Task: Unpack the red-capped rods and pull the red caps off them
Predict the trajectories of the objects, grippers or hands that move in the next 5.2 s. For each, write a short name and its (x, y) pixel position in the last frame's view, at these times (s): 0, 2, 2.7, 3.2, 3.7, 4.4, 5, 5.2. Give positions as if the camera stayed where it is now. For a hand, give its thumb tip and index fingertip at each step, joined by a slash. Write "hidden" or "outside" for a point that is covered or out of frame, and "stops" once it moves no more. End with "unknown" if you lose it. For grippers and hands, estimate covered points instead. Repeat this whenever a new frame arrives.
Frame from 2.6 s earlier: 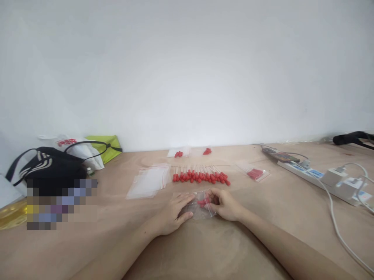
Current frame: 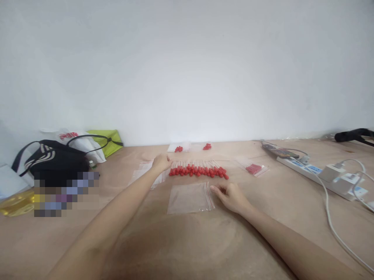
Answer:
clear zip bag: (191, 198) (147, 177) (148, 173) (147, 176) (145, 179) stops
clear zip bag: (250, 166) (250, 166) (251, 165) (209, 175) (190, 204) (189, 204) (186, 207) (186, 205)
bunch of red-capped rods: (252, 167) (252, 167) (255, 165) (216, 173) (196, 199) (195, 203) (192, 204) (191, 202)
pair of red-capped rods: (250, 170) (250, 170) (251, 169) (216, 183) (197, 210) (195, 212) stops
left hand: (175, 162)/(175, 163) (157, 182)/(156, 174) (152, 178)/(153, 172) (156, 177)/(158, 170) (189, 217)/(195, 197) (201, 193)/(210, 192) (201, 195)/(203, 199) (200, 193)/(203, 196)

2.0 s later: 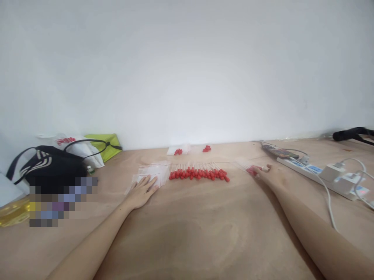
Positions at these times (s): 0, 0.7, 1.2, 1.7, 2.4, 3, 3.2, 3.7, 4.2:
clear zip bag: (250, 168) (252, 166) (211, 178) (192, 208) (191, 209) (188, 212) stops
bunch of red-capped rods: (252, 169) (256, 166) (217, 176) (197, 204) (197, 208) (194, 209) (193, 207) (192, 203) (190, 204)
pair of red-capped rods: (250, 171) (252, 171) (218, 186) (199, 215) (196, 216) (193, 218) (193, 217) stops
left hand: (157, 186)/(156, 178) (152, 182)/(153, 176) (156, 181)/(158, 174) (191, 222)/(197, 201) (202, 197)/(212, 195) (202, 198)/(204, 202) (202, 197)/(204, 199) (195, 193)/(200, 198) (195, 194)/(201, 200)

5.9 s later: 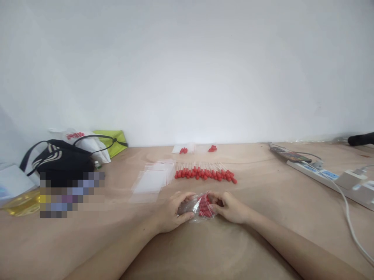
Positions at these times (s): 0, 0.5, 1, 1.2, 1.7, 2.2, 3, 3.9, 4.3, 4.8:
bunch of red-capped rods: (202, 203) (203, 201) (208, 198) (215, 195) (243, 169) (247, 161) (236, 174) stops
pair of red-capped rods: (202, 212) (202, 213) (203, 212) (201, 209) (201, 209) (201, 209) (201, 209) (203, 208) (204, 207) (214, 202)
right hand: (209, 208)/(204, 202) (207, 208)/(206, 199) (210, 202)/(213, 201) (217, 199)/(217, 196) (248, 168)/(245, 168) (250, 163)/(249, 160) (231, 179)/(232, 172) unknown

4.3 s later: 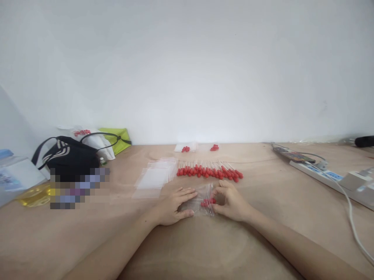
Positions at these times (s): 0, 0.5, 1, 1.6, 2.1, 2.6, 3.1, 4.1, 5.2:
clear zip bag: (196, 201) (197, 201) (198, 201) (197, 200) (199, 200) (195, 205) (159, 174) (154, 176) (154, 176)
pair of red-capped rods: (205, 203) (214, 198) (221, 190) (244, 156) (230, 166) (230, 169) hidden hidden hidden
right hand: (209, 208)/(213, 202) (217, 204)/(219, 198) (224, 186)/(222, 185) (252, 156)/(251, 156) (231, 169)/(228, 167) (229, 173)/(229, 169) (228, 191)/(224, 188) (225, 209)/(216, 193) (225, 206)/(217, 193)

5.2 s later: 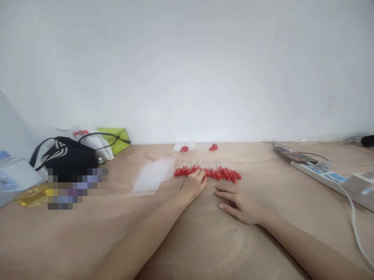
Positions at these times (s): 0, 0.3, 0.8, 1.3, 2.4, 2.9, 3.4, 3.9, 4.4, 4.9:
thin clear rod: (200, 166) (205, 169) (197, 181) (194, 188) (192, 190) (193, 189) (192, 188) (194, 190) (201, 180) (205, 181)
red rubber cap: (201, 173) (204, 176) (182, 191) (186, 192) (188, 196) (188, 196) (188, 194) (190, 197) (181, 188) (174, 183)
left hand: (205, 178)/(205, 180) (207, 178)/(206, 179) (182, 196)/(180, 195) (185, 195)/(184, 193) (190, 198)/(193, 201) (190, 198)/(192, 201) (193, 198)/(195, 197) (191, 198)/(194, 202) (181, 189)/(185, 189) (176, 185)/(179, 184)
right hand: (222, 208)/(214, 194) (222, 208)/(214, 194) (222, 202)/(216, 188) (199, 197)/(195, 191) (202, 198)/(205, 203) (204, 199)/(208, 204) (200, 196)/(196, 195) (202, 198)/(202, 204) (211, 188)/(210, 194) (214, 187)/(211, 189)

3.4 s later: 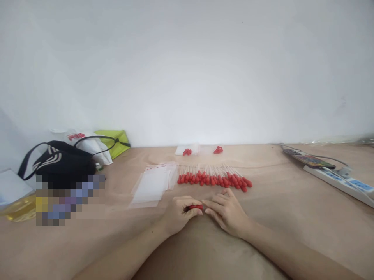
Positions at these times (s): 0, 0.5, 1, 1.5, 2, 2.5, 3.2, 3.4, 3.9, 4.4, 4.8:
thin clear rod: (206, 208) (208, 211) (216, 198) (222, 199) (219, 209) (219, 205) (218, 210) stops
red rubber cap: (196, 207) (198, 211) (187, 199) (179, 194) (181, 199) stops
thin clear rod: hidden hidden hidden hidden hidden hidden (206, 188) (208, 196) (219, 201) (221, 196) (212, 211)
red rubber cap: hidden hidden hidden hidden hidden hidden (192, 195) (193, 201) (205, 200) (208, 195) (202, 211)
left hand: (201, 210)/(203, 208) (199, 210)/(202, 215) (187, 199)/(191, 199) (181, 194)/(184, 193) (188, 195)/(189, 190) (215, 184)/(208, 179) (189, 196)/(187, 199) (188, 203)/(186, 204) (211, 220)/(206, 200) (217, 217)/(210, 194) (205, 215)/(206, 211)
right hand: (209, 208)/(204, 206) (212, 211)/(212, 217) (221, 199)/(219, 205) (225, 197)/(221, 199) (213, 206)/(215, 197) (219, 200)/(215, 192) (220, 195)/(222, 186) (218, 202)/(219, 185) (226, 201)/(221, 200) (227, 195)/(226, 199) (216, 214)/(211, 211)

